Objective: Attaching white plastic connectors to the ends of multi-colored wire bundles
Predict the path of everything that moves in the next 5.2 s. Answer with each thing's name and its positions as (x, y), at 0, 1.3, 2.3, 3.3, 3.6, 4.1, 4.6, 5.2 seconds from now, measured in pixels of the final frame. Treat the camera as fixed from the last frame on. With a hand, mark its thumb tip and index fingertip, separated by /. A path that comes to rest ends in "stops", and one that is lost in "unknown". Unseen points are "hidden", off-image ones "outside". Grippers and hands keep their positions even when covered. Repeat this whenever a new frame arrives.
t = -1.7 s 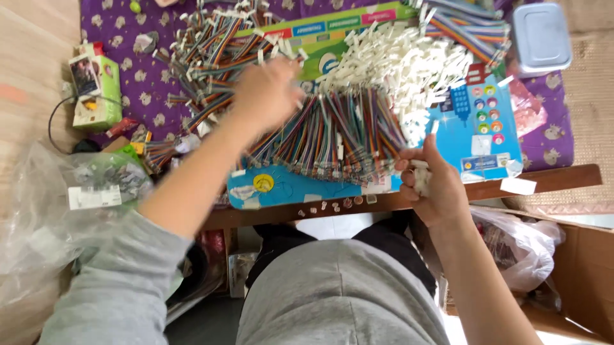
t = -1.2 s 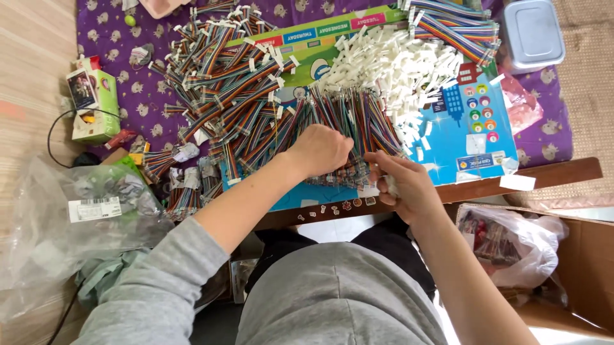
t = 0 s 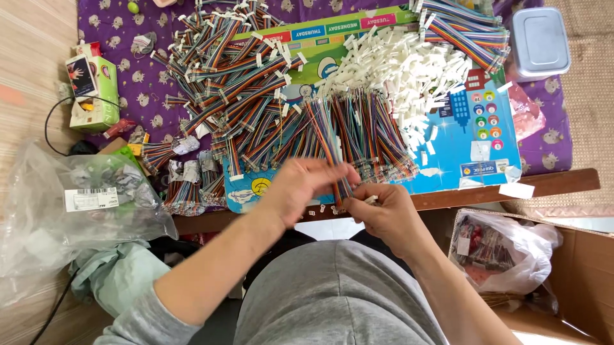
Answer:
handful of white plastic connectors: (371, 200) (392, 192) (379, 196) (391, 192) (398, 195) (402, 201) (399, 205) (396, 200)
multi-colored wire bundle: (328, 153) (329, 216) (315, 220) (310, 208) (298, 201) stops
left hand: (348, 167)/(355, 172) (364, 182)/(366, 185) (362, 201)/(362, 207) (358, 206)/(358, 211) (349, 204)/(345, 209) (347, 203)/(345, 211) stops
right hand: (344, 202)/(346, 206) (368, 154)/(365, 167) (362, 173)/(349, 154) (362, 194)/(354, 184) (367, 196)/(358, 182) (368, 200)/(357, 181) (365, 201)/(357, 186) (358, 202)/(358, 194)

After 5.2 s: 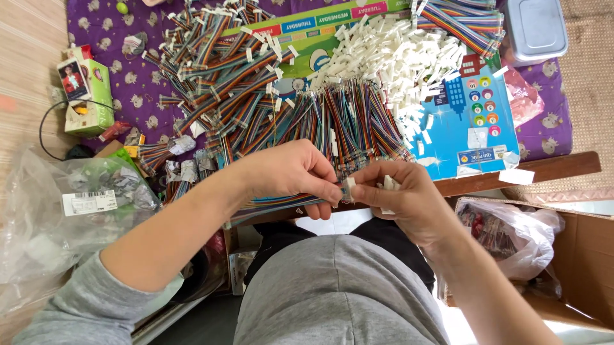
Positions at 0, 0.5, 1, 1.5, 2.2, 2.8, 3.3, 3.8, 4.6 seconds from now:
handful of white plastic connectors: (389, 190) (377, 191) (377, 188) (378, 186) (375, 189) (425, 170) (383, 178) (374, 210) (366, 210)
multi-colored wire bundle: (291, 199) (285, 208) (287, 199) (289, 201) (290, 191) (244, 73) hidden hidden hidden
multi-colored wire bundle: hidden hidden hidden hidden hidden hidden (364, 129) (357, 148) (321, 164)
left hand: (338, 199)/(339, 204) (334, 201)/(334, 210) (328, 189)/(329, 209) (331, 194)/(331, 212) (336, 190)/(323, 204) (322, 122)/(316, 105) (361, 142)/(358, 138) (348, 165)/(355, 157) (324, 128)/(335, 139)
right hand: (351, 194)/(351, 186) (343, 197)/(345, 188) (342, 189)/(338, 183) (342, 192)/(343, 182) (341, 183)/(343, 179) (430, 131)/(403, 141) (375, 139)/(355, 152) (345, 176)/(339, 177) (345, 224)/(348, 231)

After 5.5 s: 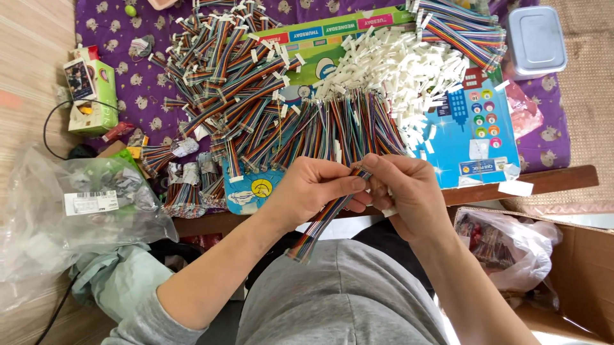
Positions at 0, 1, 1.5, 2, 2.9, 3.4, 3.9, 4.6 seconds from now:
handful of white plastic connectors: (388, 203) (374, 190) (371, 203) (391, 207) (394, 213) (391, 196) (390, 198) (393, 203)
multi-colored wire bundle: (326, 215) (315, 212) (312, 209) (294, 210) (297, 205) stops
white plastic connector: hidden hidden (357, 185) (357, 192) stops
left hand: (363, 184)/(366, 188) (351, 195)/(356, 199) (351, 195)/(354, 201) (344, 208)/(344, 214) (343, 204)/(344, 211) stops
right hand: (370, 158)/(364, 168) (358, 177)/(350, 166) (351, 180)/(340, 178) (367, 194)/(358, 188) (367, 200)/(356, 189) stops

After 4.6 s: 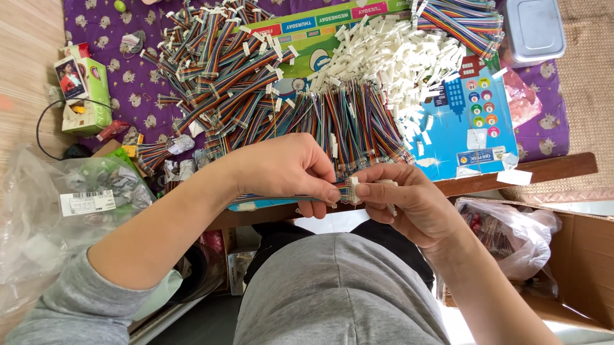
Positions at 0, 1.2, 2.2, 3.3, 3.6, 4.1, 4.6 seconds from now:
handful of white plastic connectors: (389, 195) (376, 186) (381, 182) (393, 188) (397, 190) hidden hidden
multi-colored wire bundle: (290, 196) (287, 197) (296, 185) (241, 81) hidden hidden hidden
multi-colored wire bundle: hidden hidden hidden (376, 120) (384, 132) (351, 120) (333, 137)
white plastic connector: (354, 188) (346, 176) (349, 174) hidden hidden hidden hidden
left hand: (333, 198)/(338, 207) (336, 187)/(337, 197) (335, 178)/(326, 195) (359, 145)/(362, 148) (368, 144)/(372, 151) (372, 158)/(374, 151) (341, 121)/(350, 123)
right hand: (359, 195)/(352, 181) (346, 180)/(346, 176) (349, 179)/(350, 172) (394, 139)/(392, 149) (389, 147)/(379, 173) (355, 176)/(363, 199) (354, 196)/(366, 215)

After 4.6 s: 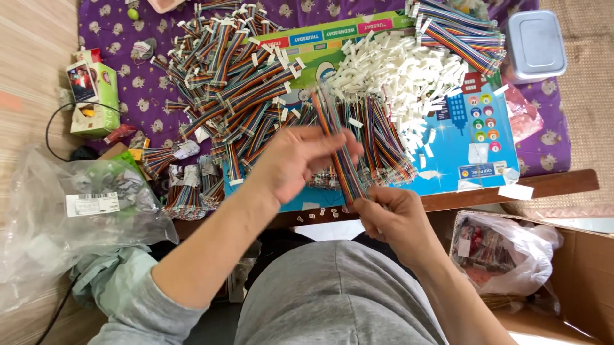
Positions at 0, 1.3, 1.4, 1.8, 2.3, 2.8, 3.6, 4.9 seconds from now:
handful of white plastic connectors: hidden hidden hidden (366, 200) (367, 201) (366, 209) (358, 209) (392, 221)
multi-colored wire bundle: (338, 149) (329, 225) (327, 224) (325, 217) (307, 223) (310, 225) (298, 222) (290, 216)
left hand: (347, 134)/(355, 135) (364, 195)/(360, 200) (360, 197)/(359, 202) (360, 185)/(365, 186) (344, 204)/(347, 207) (350, 209)/(354, 211) (343, 209)/(346, 215) (337, 218)/(339, 225)
right hand: (357, 207)/(368, 226) (367, 161)/(351, 167) (360, 162)/(346, 170) (355, 159)/(347, 165) (358, 188)/(351, 166) (352, 190)/(348, 176) (358, 188)/(349, 184) (363, 214)/(356, 199)

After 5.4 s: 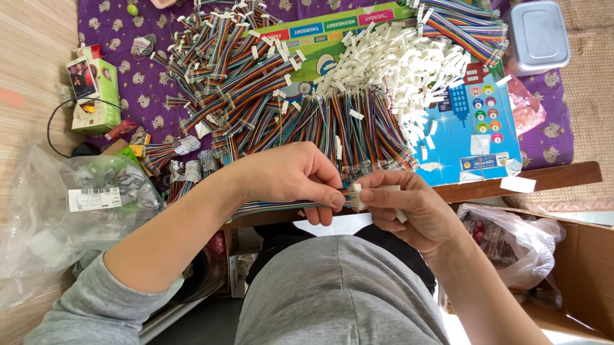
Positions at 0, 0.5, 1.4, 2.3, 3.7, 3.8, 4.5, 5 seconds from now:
handful of white plastic connectors: (396, 205) (396, 207) (389, 205) (383, 198) hidden hidden hidden (400, 193)
multi-colored wire bundle: (291, 204) (290, 206) (285, 206) (288, 215) (266, 120) (247, 92) stops
white plastic connector: (357, 195) (355, 197) (352, 195) (348, 197) (309, 107) (286, 77) hidden hidden
left hand: (340, 203)/(344, 213) (339, 207)/(342, 215) (337, 204)/(341, 210) (339, 208)/(342, 215) (298, 124)/(296, 127) (284, 92)/(284, 69) (359, 161)/(355, 172) (373, 147)/(375, 150)
right hand: (364, 199)/(357, 188) (363, 203)/(356, 191) (357, 202)/(352, 190) (349, 201)/(349, 194) (366, 165)/(370, 171) (377, 159)/(380, 168) (381, 163)/(386, 170) (394, 153)/(376, 169)

